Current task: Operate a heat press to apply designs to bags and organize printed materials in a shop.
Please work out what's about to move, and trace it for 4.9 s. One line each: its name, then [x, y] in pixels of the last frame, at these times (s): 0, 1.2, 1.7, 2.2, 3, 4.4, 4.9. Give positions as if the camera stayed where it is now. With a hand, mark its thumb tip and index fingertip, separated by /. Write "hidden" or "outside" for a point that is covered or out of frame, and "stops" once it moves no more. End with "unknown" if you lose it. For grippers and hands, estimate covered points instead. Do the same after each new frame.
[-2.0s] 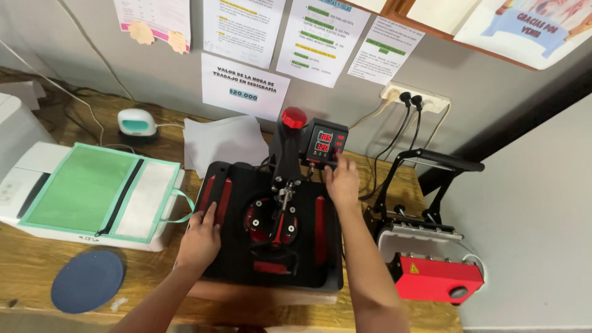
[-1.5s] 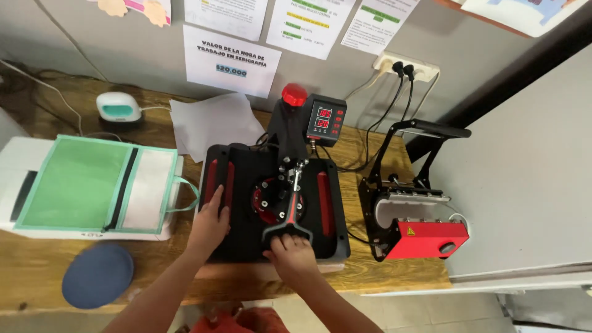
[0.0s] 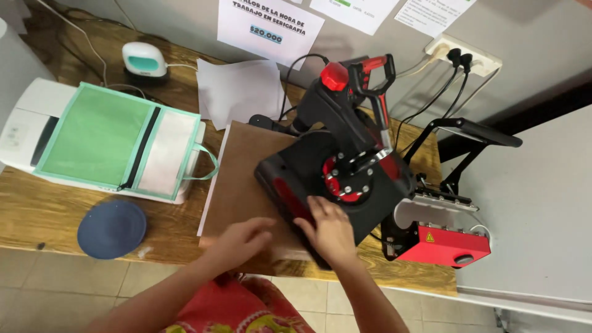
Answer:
black and red heat press swing head: [342, 178] [365, 140] stops
brown protective sheet: [239, 185] [288, 194] [321, 166] [37, 63] [30, 136] [105, 140] [105, 140]
white bag with mint trim: hidden [277, 197] [277, 197] [277, 197] [286, 191] [272, 182] [47, 126]
white paper sheet: hidden hidden [347, 230] [347, 230] [339, 220] [327, 213] [327, 213]
left hand: [269, 234]/[276, 220] [262, 185]/[251, 178] [322, 94]/[333, 91] [150, 60]/[175, 53] [163, 204]/[173, 189] [215, 146]/[216, 153] outside
right hand: [296, 220]/[310, 197] [351, 222]/[362, 196] [361, 266]/[388, 217] [292, 214]/[301, 196] [251, 230]/[255, 220] [347, 224]/[350, 228] [343, 230]/[351, 230]

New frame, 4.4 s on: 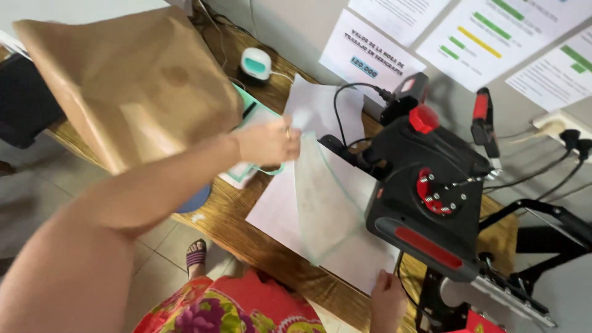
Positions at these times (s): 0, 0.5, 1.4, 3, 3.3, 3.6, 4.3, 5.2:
green zippered bag with white panel: [250, 116] [250, 116] [228, 122] [310, 197] [313, 199] [317, 202] [331, 192] [311, 205]
white bag with mint trim: [324, 199] [168, 90] [142, 92] [173, 149] stops
white paper sheet: [365, 259] [365, 259] [365, 259] [365, 259] [389, 261] [389, 260] [395, 260] [400, 267]
left hand: [288, 147]/[287, 153] [94, 18]/[91, 18] [173, 144]/[177, 138] [251, 209]/[266, 187] [279, 259]/[301, 240] [305, 264]/[314, 258] [308, 217]/[307, 217] [272, 186]/[266, 180]
right hand: [383, 272]/[384, 277] [377, 276]/[386, 280] [253, 135]/[270, 139] [340, 230]/[352, 235] [356, 297]/[371, 265] [364, 300]/[372, 275] [357, 292]/[366, 274] [344, 289]/[347, 286]

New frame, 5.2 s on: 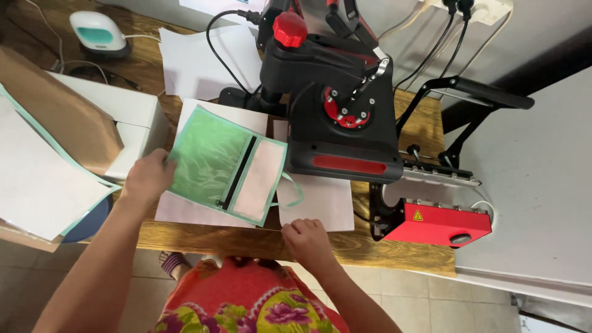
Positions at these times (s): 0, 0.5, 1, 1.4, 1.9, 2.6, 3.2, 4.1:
brown protective sheet: [57, 118] [57, 118] [57, 118] [57, 118] [57, 118] [57, 118] [57, 118] outside
green zippered bag with white panel: [227, 166] [205, 157] [215, 174] [226, 174] [229, 167] [219, 164] [214, 165] [214, 165]
white paper sheet: [316, 192] [299, 189] [262, 213] stops
left hand: [174, 163]/[167, 159] [147, 159]/[146, 149] [165, 180]/[167, 170] [174, 185]/[179, 166] [180, 179]/[175, 160] [166, 178]/[161, 159] [62, 192]/[43, 179] outside
right hand: [285, 234]/[286, 230] [264, 229]/[264, 225] [272, 219]/[268, 210] [280, 212]/[283, 208] [278, 211]/[282, 204] [265, 210]/[272, 203] [284, 188]/[289, 171] [86, 120]/[98, 111]

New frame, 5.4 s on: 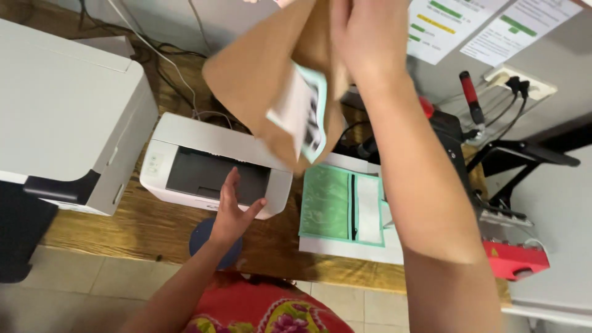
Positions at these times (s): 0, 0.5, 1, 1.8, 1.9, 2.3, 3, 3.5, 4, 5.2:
brown protective sheet: hidden [246, 97] [273, 95] [320, 194] [318, 199] [320, 188] [389, 235] [420, 252] [401, 235] [405, 224]
green zippered bag with white panel: [342, 205] [342, 205] [342, 205] [342, 205] [342, 205] [342, 205] [342, 205] [342, 205] [342, 205] [322, 201]
white bag with mint trim: hidden [251, 146] [264, 154] [119, 128] [105, 125] [162, 120] hidden hidden hidden hidden
left hand: [263, 200]/[232, 168] [251, 186]/[212, 164] [250, 149]/[258, 136] unknown

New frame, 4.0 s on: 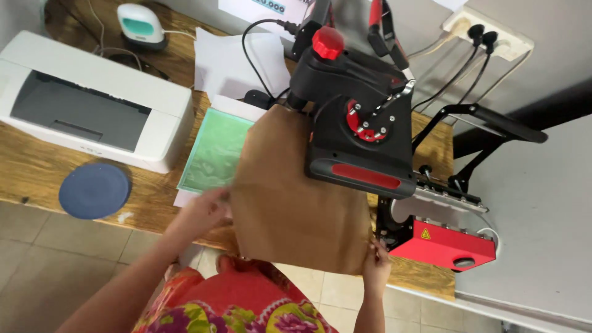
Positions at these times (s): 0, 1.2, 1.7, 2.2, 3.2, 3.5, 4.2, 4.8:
brown protective sheet: [298, 199] [289, 187] [293, 190] [279, 191] [275, 209] [277, 212] [275, 197] [268, 189]
green zippered bag with white panel: [217, 153] [216, 153] [205, 152] [190, 146] stops
left hand: [220, 209]/[232, 192] [191, 163]/[189, 158] [162, 158]/[159, 146] [161, 161]/[156, 145] [212, 220]/[219, 209] [216, 220]/[222, 210] [215, 216]/[218, 204] [160, 186]/[155, 177]
right hand: [372, 246]/[372, 237] [252, 225]/[252, 215] [286, 213]/[284, 202] [223, 223]/[217, 210] [259, 135]/[248, 132] [250, 157]/[241, 158] [246, 123]/[251, 116] [227, 150]/[233, 123]

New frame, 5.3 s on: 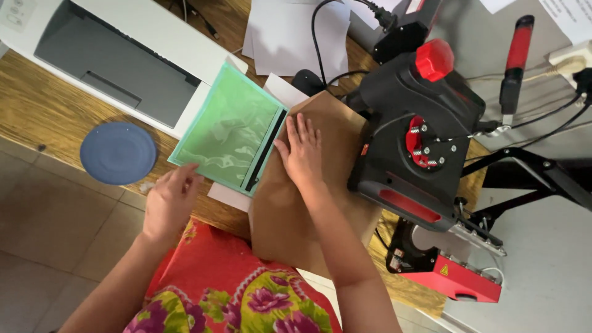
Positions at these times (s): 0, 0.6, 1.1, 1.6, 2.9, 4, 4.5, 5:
brown protective sheet: [310, 185] [310, 185] [310, 185] [322, 191] [316, 189] [299, 191] [307, 197] [305, 193]
left hand: [199, 180]/[195, 166] [264, 232]/[270, 213] [259, 226]/[269, 212] [240, 172]/[258, 169] [222, 233]/[270, 215] [253, 220]/[266, 212] [256, 219]/[263, 212] [261, 212]/[267, 210]
right hand: [274, 141]/[289, 117] [287, 145]/[300, 127] [290, 180]/[309, 157] [287, 255]/[291, 230] [275, 253]/[268, 234] [299, 132]/[281, 113] [293, 127]/[293, 125] [290, 112]/[295, 111]

